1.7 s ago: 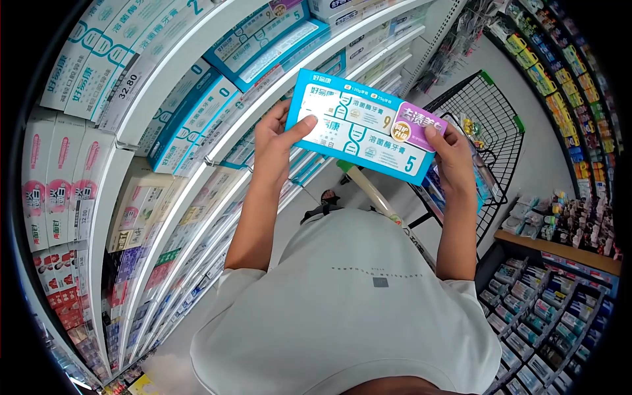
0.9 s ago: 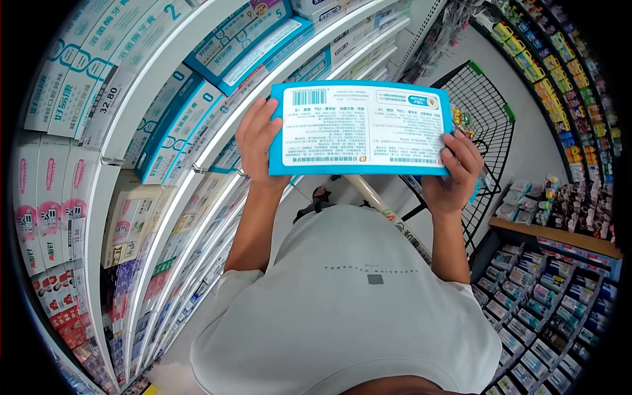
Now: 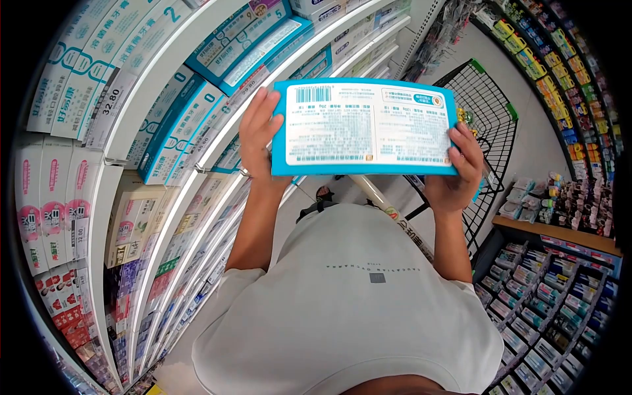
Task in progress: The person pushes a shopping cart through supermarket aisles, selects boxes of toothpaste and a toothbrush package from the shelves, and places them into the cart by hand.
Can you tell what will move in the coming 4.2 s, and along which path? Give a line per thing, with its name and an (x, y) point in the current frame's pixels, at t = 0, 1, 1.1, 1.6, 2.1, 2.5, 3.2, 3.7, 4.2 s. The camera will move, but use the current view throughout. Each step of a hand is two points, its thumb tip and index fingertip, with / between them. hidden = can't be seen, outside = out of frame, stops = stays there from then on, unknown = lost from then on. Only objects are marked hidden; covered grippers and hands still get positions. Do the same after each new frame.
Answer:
blue toothpaste multipack box: (364, 127) (379, 152) (389, 158) (466, 167) (485, 171) (468, 177) (473, 166) (483, 153) (483, 153)
black wire shopping cart with green corners: (474, 138) (474, 138) (474, 138) (474, 138) (474, 138) (474, 138) (474, 138) (474, 138) (525, 153)
left hand: (312, 127)/(282, 114) (327, 119)/(331, 124) (340, 122)/(341, 130) (437, 148)/(439, 126) (457, 149)/(462, 128) (444, 157)/(446, 143) (448, 146)/(449, 129) (408, 196)/(418, 173) (413, 187)/(413, 184)
right hand: (428, 150)/(451, 148) (434, 150)/(427, 150) (440, 159)/(434, 158) (495, 191)/(494, 186) (506, 202)/(511, 196) (490, 205)/(495, 199) (492, 190)/(498, 187) (421, 212)/(434, 198) (429, 194)/(428, 193)

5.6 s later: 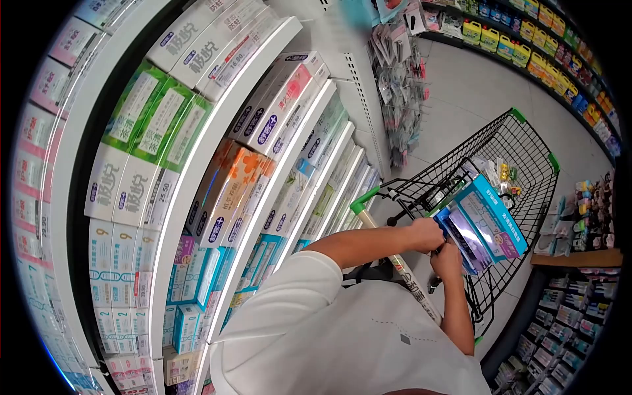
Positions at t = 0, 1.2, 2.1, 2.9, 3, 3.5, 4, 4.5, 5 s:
black wire shopping cart with green corners: (476, 202) (550, 187) (551, 220) (558, 278) (560, 286) (556, 332) (560, 356) (557, 371) (545, 392)
left hand: (428, 246)/(428, 244) (489, 198)/(489, 196) (490, 183)/(492, 183) (524, 212)/(524, 215) (530, 218)/(530, 220) (546, 259)/(545, 260) (563, 292)/(562, 293) (569, 312)/(568, 312) (559, 343)/(557, 344)
right hand: (434, 251)/(437, 249) (492, 211)/(492, 212) (490, 197)/(489, 196) (516, 225)/(515, 226) (523, 227)/(521, 231) (540, 264)/(536, 268) (560, 294)/(555, 295) (565, 312)/(560, 314) (557, 345)/(553, 346)

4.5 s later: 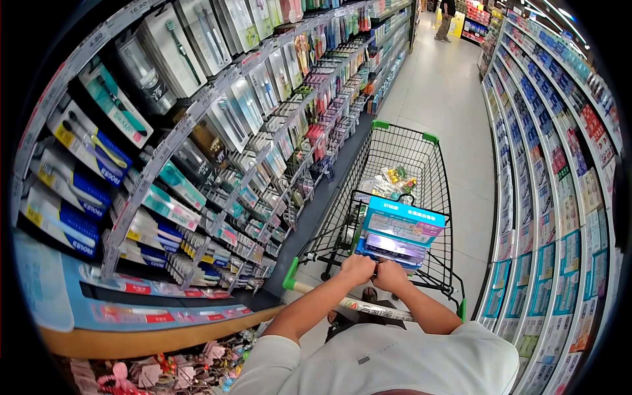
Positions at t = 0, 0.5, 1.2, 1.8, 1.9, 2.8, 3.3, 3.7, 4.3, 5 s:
black wire shopping cart with green corners: (395, 204) (385, 175) (386, 149) (390, 141) (390, 141) (388, 142) (384, 131) stops
white and pale blue toothbrush twin pack: (263, 89) (263, 89) (263, 89) (254, 97) (257, 99) (299, 112) (317, 123) (306, 133) (309, 132) (330, 129)
left hand: (365, 274)/(364, 273) (360, 233)/(360, 231) (325, 137)/(320, 133) (252, 110)/(243, 112) (248, 110)/(246, 113) (294, 130)/(295, 131) (313, 138)/(315, 139) (326, 145)/(320, 132) (322, 141)/(321, 135) (326, 142)/(332, 142)
right hand: (374, 277)/(379, 274) (367, 233)/(371, 232) (374, 196)/(379, 195) (371, 194)/(380, 191) (371, 194)/(380, 191) (367, 193)/(376, 185) (334, 160)/(333, 158) (342, 166)/(332, 146) (342, 166)/(340, 150) (358, 155)/(354, 158)

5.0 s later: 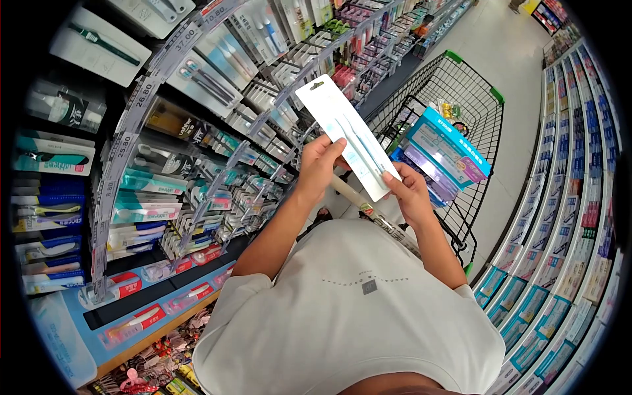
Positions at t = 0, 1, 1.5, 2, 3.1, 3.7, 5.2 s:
black wire shopping cart with green corners: (437, 140) (448, 139) (451, 138) (455, 138) (467, 107) (479, 78) (510, 49)
white and pale blue toothbrush twin pack: (349, 137) (495, 147) hidden hidden hidden hidden hidden
left hand: (343, 140)/(352, 140) (383, 183)/(378, 163) (382, 184)/(380, 165) (391, 195)/(390, 175) (420, 149)/(417, 147) (441, 110)/(439, 110) (486, 69)/(483, 67)
right hand: (385, 174)/(380, 168) (507, 157)/(504, 160) (500, 146)/(500, 151) (395, 208)/(407, 195) (429, 159)/(428, 157) (448, 119)/(449, 119) (491, 71)/(493, 76)

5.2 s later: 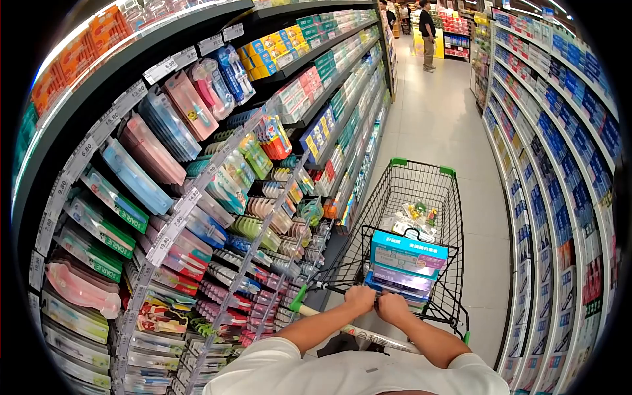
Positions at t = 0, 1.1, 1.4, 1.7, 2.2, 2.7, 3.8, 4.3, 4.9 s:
black wire shopping cart with green corners: (407, 237) (403, 172) (408, 158) (411, 152) (418, 146) (417, 141) (405, 146) stops
left hand: (369, 305)/(366, 302) (381, 219)/(380, 218) (384, 204)/(383, 203) (388, 198)/(386, 198) (395, 194)/(392, 192) (397, 185)/(395, 185) stops
right hand: (376, 305)/(383, 305) (388, 220)/(390, 219) (391, 206)/(396, 208) (395, 198)/(400, 200) (404, 191)/(406, 192) (406, 183)/(408, 185) stops

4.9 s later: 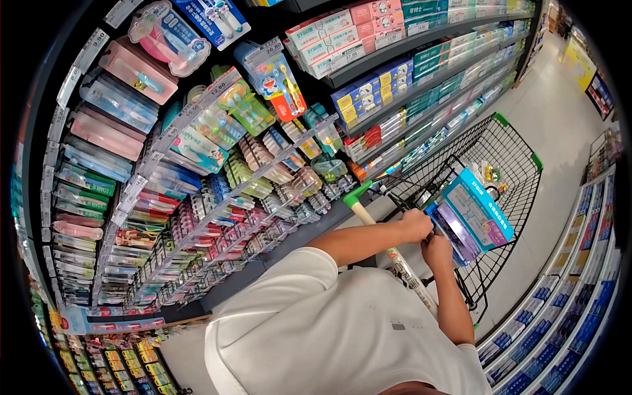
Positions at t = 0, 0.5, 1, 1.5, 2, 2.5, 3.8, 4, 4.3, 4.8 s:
black wire shopping cart with green corners: (469, 197) (473, 187) (484, 178) (494, 173) (522, 168) (535, 161) (548, 119) (550, 116) (553, 112) (559, 104)
left hand: (417, 237)/(417, 232) (421, 227)/(421, 223) (426, 217)/(426, 214) (447, 209)/(446, 207) (473, 202)/(472, 198) (491, 189)/(491, 187) (521, 134)/(519, 131) (524, 130)/(522, 128) (531, 126)/(529, 123) (542, 117)/(539, 114)
right hand: (423, 241)/(427, 241) (426, 232)/(429, 232) (432, 225)/(437, 223) (454, 215)/(458, 217) (481, 209)/(483, 211) (502, 196)/(501, 199) (526, 139)/(527, 142) (529, 135)/(531, 138) (535, 130)/(536, 132) (544, 121)/(546, 125)

